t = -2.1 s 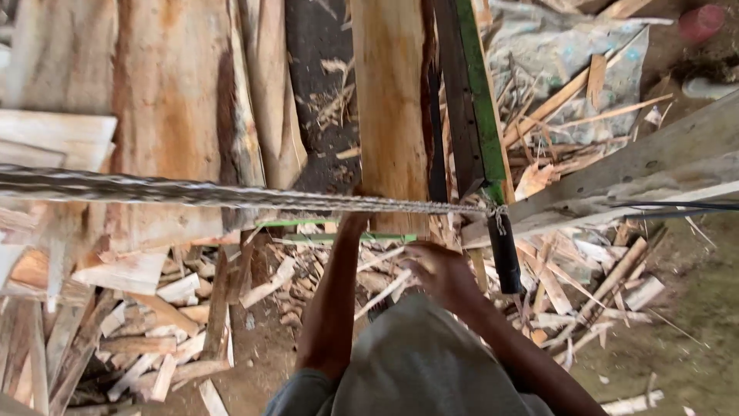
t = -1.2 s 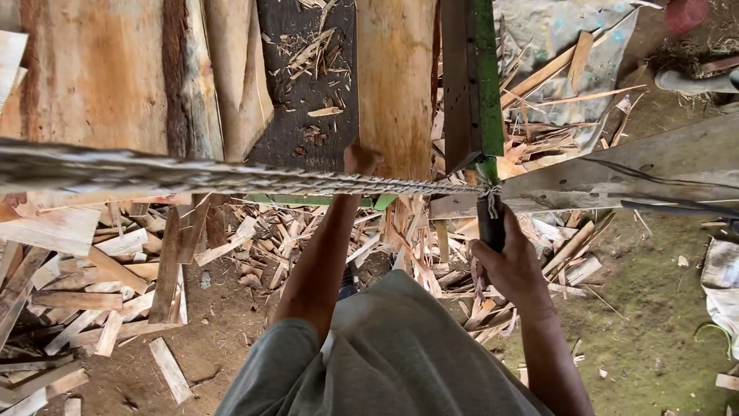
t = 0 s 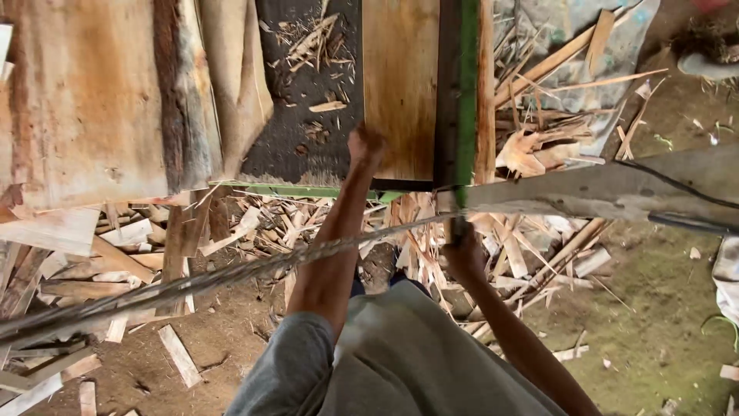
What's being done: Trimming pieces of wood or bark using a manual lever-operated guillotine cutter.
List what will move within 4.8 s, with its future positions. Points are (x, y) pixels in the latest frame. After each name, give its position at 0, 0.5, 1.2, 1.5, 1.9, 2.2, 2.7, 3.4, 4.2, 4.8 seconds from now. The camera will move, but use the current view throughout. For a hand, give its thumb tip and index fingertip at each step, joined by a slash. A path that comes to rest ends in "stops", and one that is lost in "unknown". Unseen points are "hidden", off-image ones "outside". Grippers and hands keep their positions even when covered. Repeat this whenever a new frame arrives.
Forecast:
green guillotine blade lever with black handle: (462, 116) (470, 95) (480, 123) (466, 115) (465, 108) (477, 115) (454, 84) stops
narrow tan veneer sheet: (400, 87) (382, 67) (383, 99) (375, 91) (331, 110) (336, 122) (342, 109) (357, 84) (363, 122) (350, 116)
left hand: (375, 135)/(372, 125) (358, 147)/(360, 137) (364, 136)/(361, 128) (357, 144)/(354, 140) (297, 186)/(306, 177) (297, 179)/(320, 178) (309, 197)/(329, 194) (379, 191)/(370, 159) (359, 197)/(361, 197) (356, 210)/(346, 198)
right hand: (444, 242)/(460, 222) (455, 239)/(470, 224) (464, 233)/(481, 214) (452, 236)/(470, 216) (455, 236)/(473, 217) (470, 223)/(477, 218) (408, 231)/(400, 223) (385, 243)/(369, 238) (430, 230)/(404, 228) (406, 251)/(404, 236)

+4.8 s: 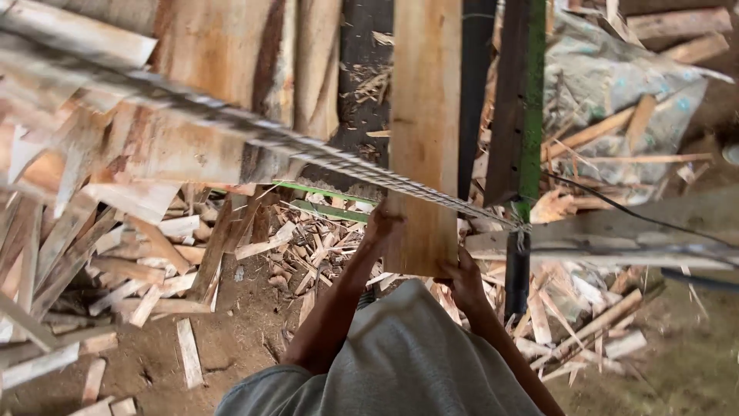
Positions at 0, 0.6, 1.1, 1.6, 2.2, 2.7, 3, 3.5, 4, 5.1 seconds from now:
narrow tan veneer sheet: (424, 133) (348, 77) (149, 89) (21, 53) stops
wide orange-stained veneer sheet with bark edge: (208, 81) (208, 81) (208, 81) (208, 81) (207, 53) (235, 59) (314, 68) (394, 103) (407, 107) (397, 130)
left hand: (405, 216)/(398, 204) (345, 228)/(328, 203) (157, 164)/(122, 156) (235, 164)/(197, 171) (192, 147)/(202, 157) (269, 167)/(278, 176) (333, 185)/(323, 148) (355, 218)/(351, 206) (306, 197)/(321, 199) (336, 226)/(343, 204)
right hand: (444, 261)/(444, 249) (395, 249)/(396, 229) (231, 158)/(234, 120) (300, 208)/(301, 200) (321, 201)/(322, 192) (306, 185)/(314, 153) (347, 219)/(350, 198) (445, 243)/(422, 235) (425, 257)/(427, 247) (500, 278)/(505, 258)

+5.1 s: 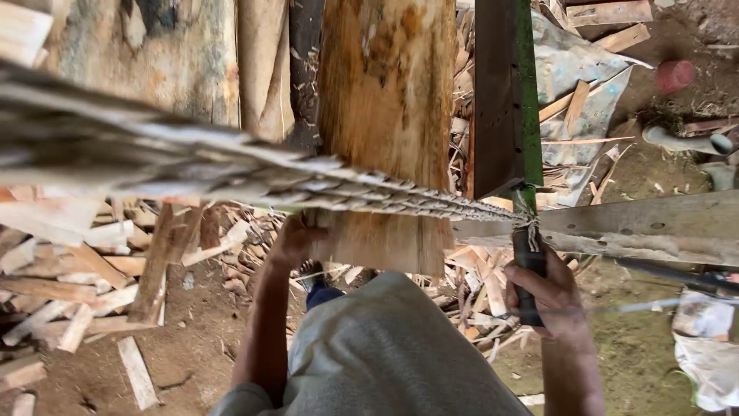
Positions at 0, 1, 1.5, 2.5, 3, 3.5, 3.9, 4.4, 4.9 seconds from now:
green guillotine blade lever with black handle: (517, 127) (485, 133) (479, 120) (510, 117) (556, 102) (550, 122) stops
wide orange-stained veneer sheet with bark edge: (387, 127) (382, 135) (387, 103) (427, 79) (432, 69) (415, 120) (408, 104) (434, 87) (487, 78)
left hand: (328, 233)/(331, 209) (337, 225)/(329, 203) (342, 177)/(341, 173) (355, 162)/(358, 149) (346, 161)/(348, 155) (327, 239)/(329, 241) (333, 241)/(338, 236) (371, 228)/(380, 217) (291, 174)/(313, 178)
right hand: (513, 271)/(513, 250) (472, 271)/(483, 258) (461, 267)/(476, 244) (474, 271)/(501, 250) (490, 257)/(501, 256) (446, 246)/(440, 239) (415, 215)/(421, 197) (409, 210)/(428, 191) (343, 270)/(344, 233)

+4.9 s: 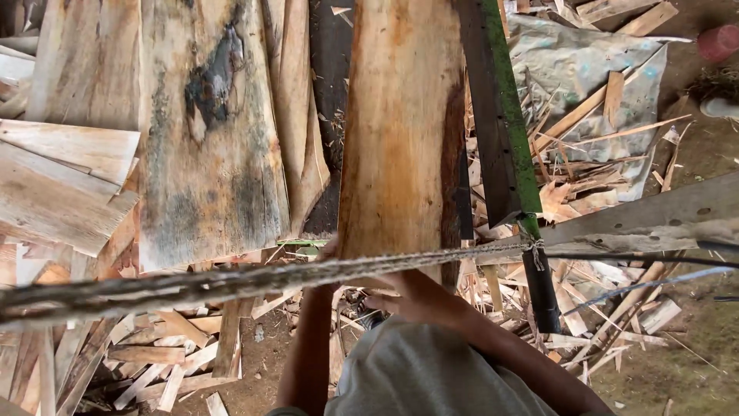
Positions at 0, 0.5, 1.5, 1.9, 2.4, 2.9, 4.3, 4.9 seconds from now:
green guillotine blade lever with black handle: (512, 139) (498, 129) (498, 154) (485, 153) (466, 142) (504, 130) (511, 139) (533, 142)
wide orange-stained veneer sheet with bark edge: (404, 139) (405, 146) (406, 141) (408, 140) (406, 139) (404, 121) (342, 149) (355, 148)
left hand: (314, 220)/(336, 219) (338, 204)/(345, 200) (372, 198)/(371, 185) (380, 194)/(379, 179) (375, 194)/(371, 187) (372, 199)/(374, 191) (318, 282)/(320, 265) (298, 275)/(302, 261)
right hand: (368, 303)/(365, 268) (521, 273)/(533, 256) (523, 286)/(536, 276) (500, 286)/(517, 277) (475, 290)/(489, 280) (509, 278)/(520, 279) (518, 291)/(541, 279) (526, 293)/(550, 273)

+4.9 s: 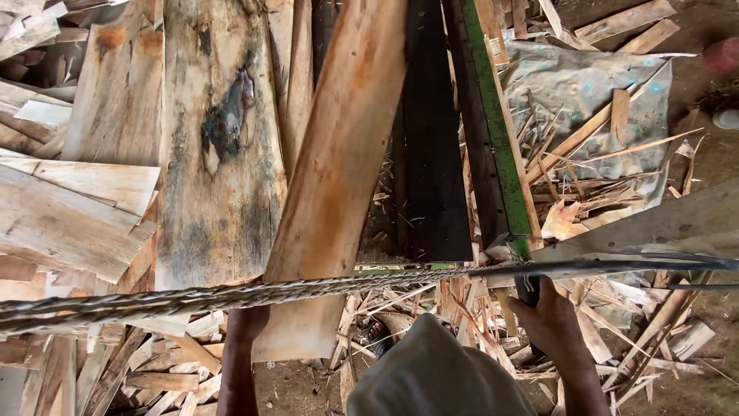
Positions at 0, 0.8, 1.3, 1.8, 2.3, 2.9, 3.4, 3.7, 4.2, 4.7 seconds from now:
green guillotine blade lever with black handle: (497, 156) (286, 212) stops
wide orange-stained veneer sheet with bark edge: (335, 173) (301, 201) (259, 207) (70, 297) outside stops
grey-stained veneer sheet with black knot: (222, 150) (222, 150) (222, 150) (222, 150) (222, 150) (94, 228) (74, 234) (99, 216) (76, 224) (129, 201)
left hand: (290, 299)/(293, 285) (322, 288)/(319, 278) (319, 296)/(313, 274) (209, 338)/(206, 328) (198, 290)/(188, 299) (177, 277)/(182, 278) (160, 283)/(168, 276) (179, 268)/(185, 262) (180, 283)/(169, 300) (186, 284)/(192, 293)
right hand: (510, 301)/(532, 280) (397, 280)/(401, 272) (387, 282)/(384, 268) (276, 269)/(274, 250) (269, 290)/(269, 277) (325, 276)/(326, 266) (289, 258)/(292, 245) (289, 259)/(297, 244) (287, 230)/(308, 213) (280, 223)/(288, 221)

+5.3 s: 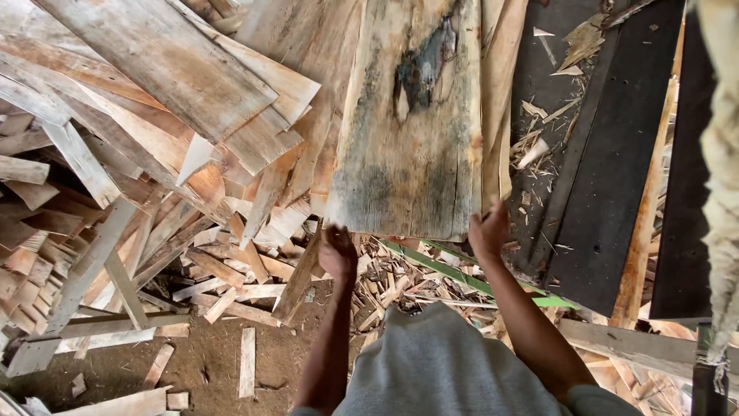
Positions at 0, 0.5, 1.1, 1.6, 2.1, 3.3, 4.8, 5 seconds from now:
grey-stained veneer sheet with black knot: (412, 121) (422, 118) (441, 128) (432, 141) (376, 133) (373, 141) (411, 162) (411, 162)
ragged stained veneer strip: hidden hidden hidden hidden hidden (453, 144) (480, 134) (528, 151)
left hand: (343, 226)/(340, 232) (353, 200)/(335, 201) (365, 221)/(347, 215) (421, 241)/(412, 244) (254, 205)/(267, 204) (384, 231)/(350, 203) (433, 200)/(430, 192) (493, 201)/(491, 185)
right hand: (472, 211)/(494, 197) (466, 212)/(490, 198) (497, 238)/(524, 219) (402, 202)/(415, 200) (455, 249)/(483, 228) (471, 233)/(486, 216) (502, 230)/(504, 229) (564, 255)/(564, 253)

